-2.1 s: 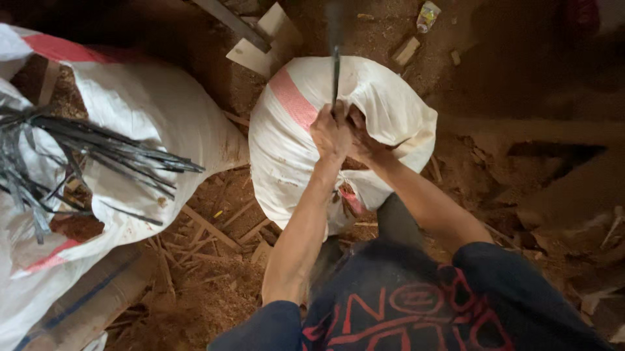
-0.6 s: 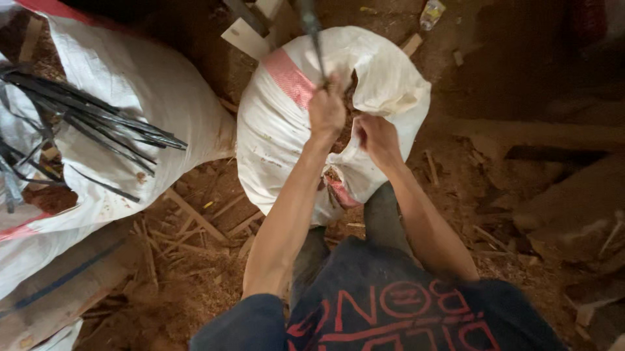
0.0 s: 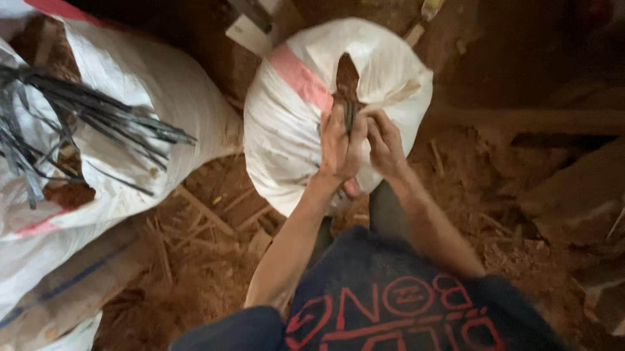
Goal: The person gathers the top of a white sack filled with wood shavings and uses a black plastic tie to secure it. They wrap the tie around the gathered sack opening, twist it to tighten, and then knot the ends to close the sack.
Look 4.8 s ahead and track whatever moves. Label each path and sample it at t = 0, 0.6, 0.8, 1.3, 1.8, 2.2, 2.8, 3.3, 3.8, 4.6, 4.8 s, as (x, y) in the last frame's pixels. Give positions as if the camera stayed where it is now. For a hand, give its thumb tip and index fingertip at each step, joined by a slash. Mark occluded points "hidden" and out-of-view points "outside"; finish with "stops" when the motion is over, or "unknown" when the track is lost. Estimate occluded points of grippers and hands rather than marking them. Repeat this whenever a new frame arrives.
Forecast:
white sack with a red stripe: (335, 115) (329, 109) (329, 113) (330, 109) (344, 113) (345, 110) (343, 107) (338, 103) (334, 105) (330, 100) (337, 103)
black plastic tie: (350, 115) (357, 87) (358, 91) (410, 116) (428, 125) (418, 128) (410, 132) (412, 139) (408, 145) (393, 126) (399, 127)
left hand: (367, 112)/(366, 116) (356, 150)/(306, 108) (352, 145)/(316, 113) (336, 137)/(316, 118) (391, 108)/(386, 107) (397, 118)/(385, 124) (392, 114)/(386, 132) (394, 121)/(380, 133) (383, 143)/(357, 144) (385, 119)/(372, 130) (384, 120)/(364, 125)
right hand: (363, 123)/(355, 118) (363, 97)/(366, 114) (367, 103)/(373, 119) (406, 125)/(398, 135) (420, 128)/(411, 136) (410, 131)/(402, 135) (402, 136)/(392, 140) (407, 141)/(398, 142) (407, 143)/(397, 144) (395, 133)/(394, 135) (400, 135)/(399, 135)

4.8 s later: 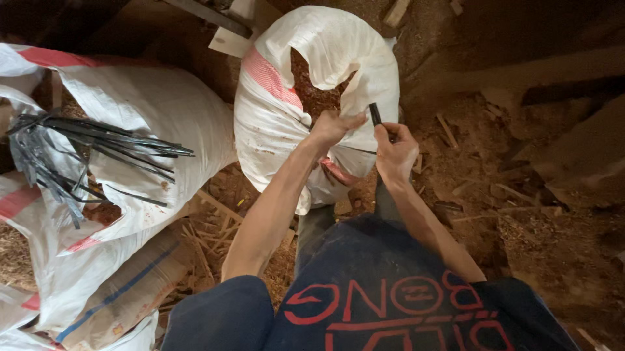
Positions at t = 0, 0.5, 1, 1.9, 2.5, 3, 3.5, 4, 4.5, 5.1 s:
white sack with a red stripe: (316, 107) (317, 109) (313, 108) (315, 110) (306, 111) (301, 107) (300, 119) (297, 120) (299, 111) (294, 126)
black plastic tie: (377, 119) (313, 138) (317, 143) (323, 93) (327, 79) (201, 66) (268, 67) (319, 58) (290, 56) (257, 97)
left hand: (363, 115)/(350, 123) (362, 125)/(359, 129) (372, 133)/(368, 144) (326, 101)/(321, 94) (314, 105)/(286, 91) (332, 139)/(302, 123) (329, 128)/(301, 120) (336, 120)/(302, 111) (349, 105)/(320, 103) (346, 69)/(340, 85)
right hand: (378, 127)/(380, 127) (360, 125)/(356, 125) (376, 131)/(367, 135) (379, 128)/(378, 125) (332, 91)/(331, 92) (208, 72)/(213, 81) (272, 62)/(277, 77) (323, 60)/(335, 72) (286, 48)/(295, 60) (257, 97)/(276, 97)

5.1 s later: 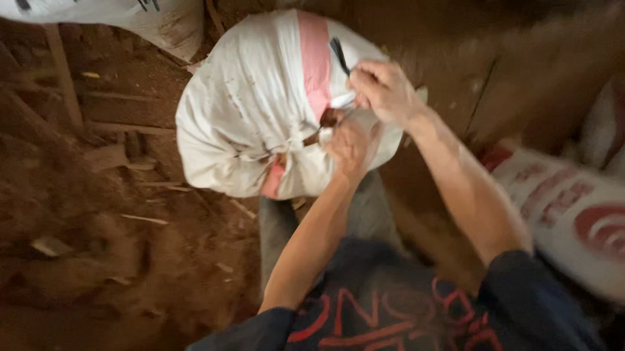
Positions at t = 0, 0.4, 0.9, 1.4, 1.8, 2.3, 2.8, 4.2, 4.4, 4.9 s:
white sack with a red stripe: (291, 105) (294, 106) (307, 120) (296, 111) (289, 110) (297, 112) (295, 121) (293, 91) (294, 87) (280, 100)
black plastic tie: (347, 72) (347, 76) (355, 108) (349, 100) (352, 93) (348, 94) (348, 89) (302, 68) (305, 67) (308, 72)
left hand: (381, 126)/(356, 125) (393, 154)/(380, 148) (452, 165)/(448, 150) (363, 130)/(371, 100) (382, 143)/(380, 135) (402, 143)/(405, 99) (397, 126)/(403, 132) (389, 136)/(397, 119) (316, 161)/(318, 154) (364, 123)/(379, 126)
right hand: (353, 74)/(354, 91) (352, 75)/(350, 91) (342, 70)/(346, 85) (348, 63)/(349, 79) (360, 43)/(365, 58) (344, 42)/(350, 56) (338, 40)/(344, 48) (307, 78)/(309, 81) (309, 77)/(310, 78) (313, 82)/(312, 90)

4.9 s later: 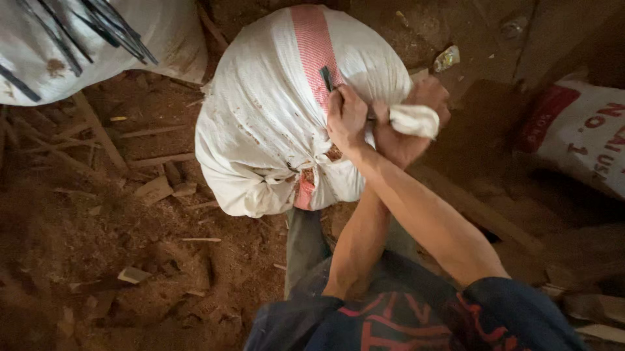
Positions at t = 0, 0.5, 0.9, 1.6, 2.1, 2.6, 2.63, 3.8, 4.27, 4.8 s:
white sack with a red stripe: (305, 111) (297, 123) (298, 119) (312, 117) (307, 118) (310, 114) (311, 114) (324, 115) (321, 111) (323, 109)
black plastic tie: (328, 82) (374, 115) (420, 131) (372, 139) (372, 132) (375, 135) (376, 135) (370, 128) (368, 128) (355, 130)
left hand: (396, 120)/(414, 119) (370, 144)/(374, 160) (359, 120)/(350, 125) (380, 122)/(379, 105) (378, 112)/(371, 110) (375, 115)/(371, 109) (371, 115)/(371, 111) (343, 126)/(347, 111) (346, 127)/(336, 123) (346, 126)/(344, 118)
right hand: (335, 91)/(335, 99) (373, 74)/(377, 76) (428, 140)/(416, 156) (354, 158)/(358, 152) (342, 138)/(350, 133) (361, 151)/(364, 149) (361, 151)/(364, 149) (343, 139)/(346, 132) (341, 137)/(351, 136) (346, 144)/(357, 137)

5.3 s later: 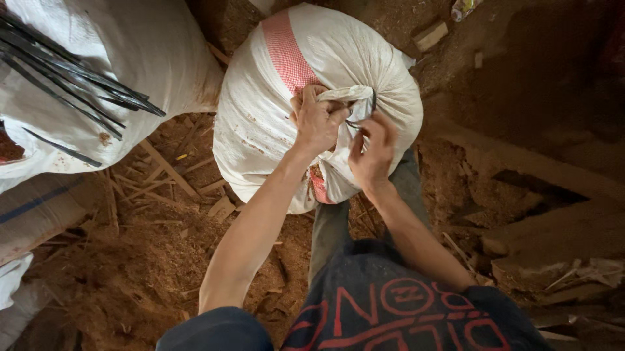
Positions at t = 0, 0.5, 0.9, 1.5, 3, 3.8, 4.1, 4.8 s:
black plastic tie: (359, 120) (358, 111) (358, 106) (363, 102) (390, 108) (380, 104) (370, 109) (364, 105)
left hand: (347, 115)/(343, 113) (353, 107)/(342, 101) (355, 108)/(343, 107) (355, 119)/(352, 109) (376, 124)/(364, 110) (380, 119)/(367, 111) (371, 117)/(365, 107) (356, 109)/(350, 100)
right hand: (360, 129)/(368, 120) (358, 118)/(373, 104) (359, 114)/(357, 106) (366, 113)/(370, 112) (411, 97)/(417, 108) (393, 94)/(392, 109) (375, 116)/(378, 123) (374, 104)/(377, 105)

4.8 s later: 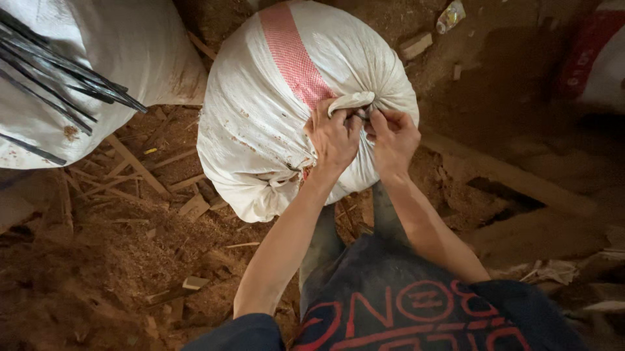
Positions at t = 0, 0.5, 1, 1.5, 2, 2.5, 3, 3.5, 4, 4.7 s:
left hand: (358, 117)/(352, 108) (360, 115)/(351, 111) (366, 114)/(357, 109) (355, 107)/(349, 111) (355, 109)/(346, 117) (358, 108)/(350, 108) (352, 111)/(347, 108) (356, 117)/(348, 108) (353, 112)/(344, 114) (355, 103)/(346, 105)
right hand: (377, 113)/(378, 114) (377, 105)/(377, 107) (377, 109)/(375, 102) (368, 109)/(369, 111) (369, 111)/(366, 116) (368, 110)/(365, 104) (363, 108)/(362, 114) (364, 112)/(361, 111) (362, 110)/(359, 116) (361, 110)/(362, 117)

